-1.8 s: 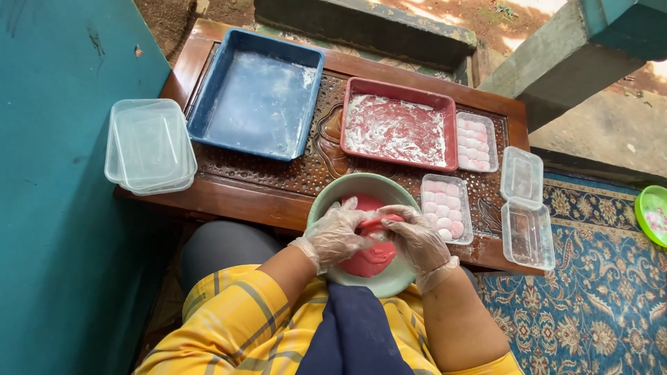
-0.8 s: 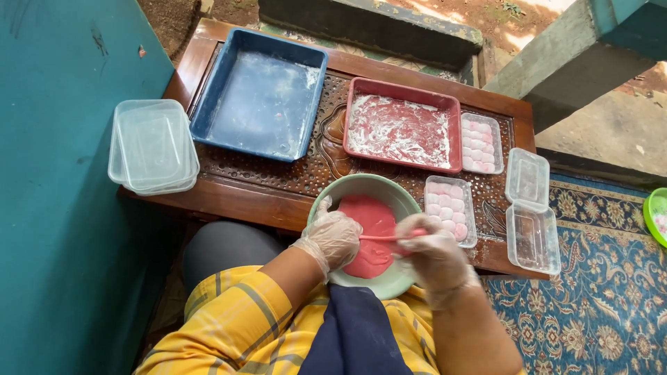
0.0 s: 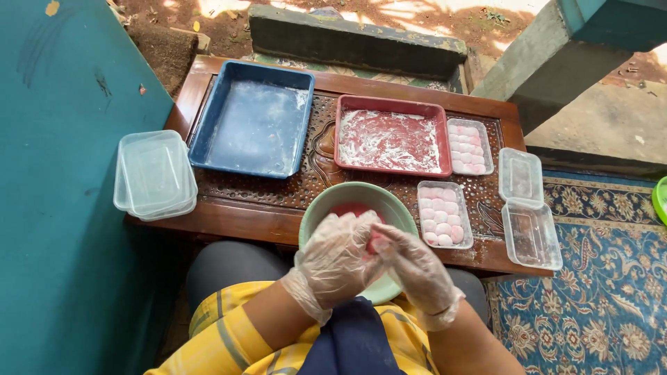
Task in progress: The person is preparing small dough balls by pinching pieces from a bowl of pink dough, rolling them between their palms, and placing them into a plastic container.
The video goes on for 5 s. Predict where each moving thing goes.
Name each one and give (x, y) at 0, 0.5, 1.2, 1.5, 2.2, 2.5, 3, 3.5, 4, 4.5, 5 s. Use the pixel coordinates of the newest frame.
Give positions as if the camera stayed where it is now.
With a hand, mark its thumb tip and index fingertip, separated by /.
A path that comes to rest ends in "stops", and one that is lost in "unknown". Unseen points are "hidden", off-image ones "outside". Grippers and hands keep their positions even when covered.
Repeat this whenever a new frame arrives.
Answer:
small piece of pink dough: (373, 243) (366, 240) (365, 251) (345, 243) (358, 253) (354, 243) (327, 225) (329, 231) (323, 226) (343, 232) (381, 253)
left hand: (384, 243)/(380, 232) (360, 235)/(360, 243) (370, 258)/(385, 238) (350, 240)/(357, 246) (359, 242)/(368, 260) (354, 230)/(373, 231) (334, 227)/(343, 224) (344, 235)/(346, 217) (345, 235)/(341, 213) (350, 231)/(363, 228) (371, 262)/(372, 221)
right hand: (385, 251)/(378, 221) (379, 250)/(392, 212) (378, 244)/(369, 244) (368, 259)/(366, 245) (341, 266)/(354, 211) (348, 270)/(376, 214) (333, 283)/(333, 232) (341, 273)/(340, 237) (343, 276)/(333, 240) (352, 252)/(363, 224) (378, 250)/(378, 255)

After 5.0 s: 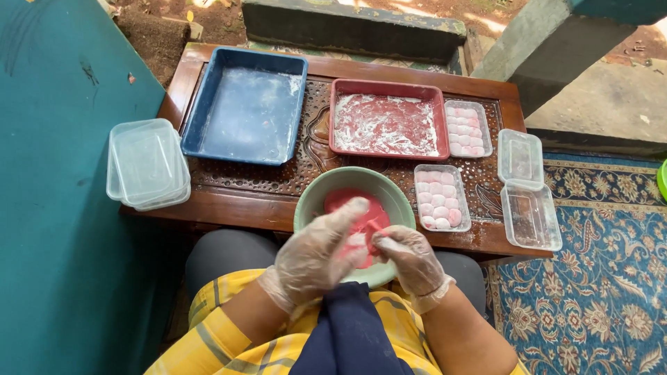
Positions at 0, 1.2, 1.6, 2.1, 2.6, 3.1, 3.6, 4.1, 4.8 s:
small piece of pink dough: (375, 240) (368, 239) (369, 237) (357, 245) (371, 252) (363, 253) (372, 246) (344, 246) (364, 243)
left hand: (363, 248)/(363, 206) (357, 248)/(360, 254) (356, 241)/(365, 247) (355, 249)/(359, 253) (353, 242)/(379, 250) (357, 238)/(378, 240) (353, 245)/(352, 258) (366, 244)/(376, 230) (350, 245)/(360, 242)
right hand: (372, 237)/(372, 242) (368, 236)/(368, 233) (379, 232)/(375, 230) (354, 259)/(356, 223) (377, 252)/(366, 254) (348, 235)/(337, 218) (372, 252)/(361, 243) (339, 256)/(339, 217) (391, 253)/(380, 245)

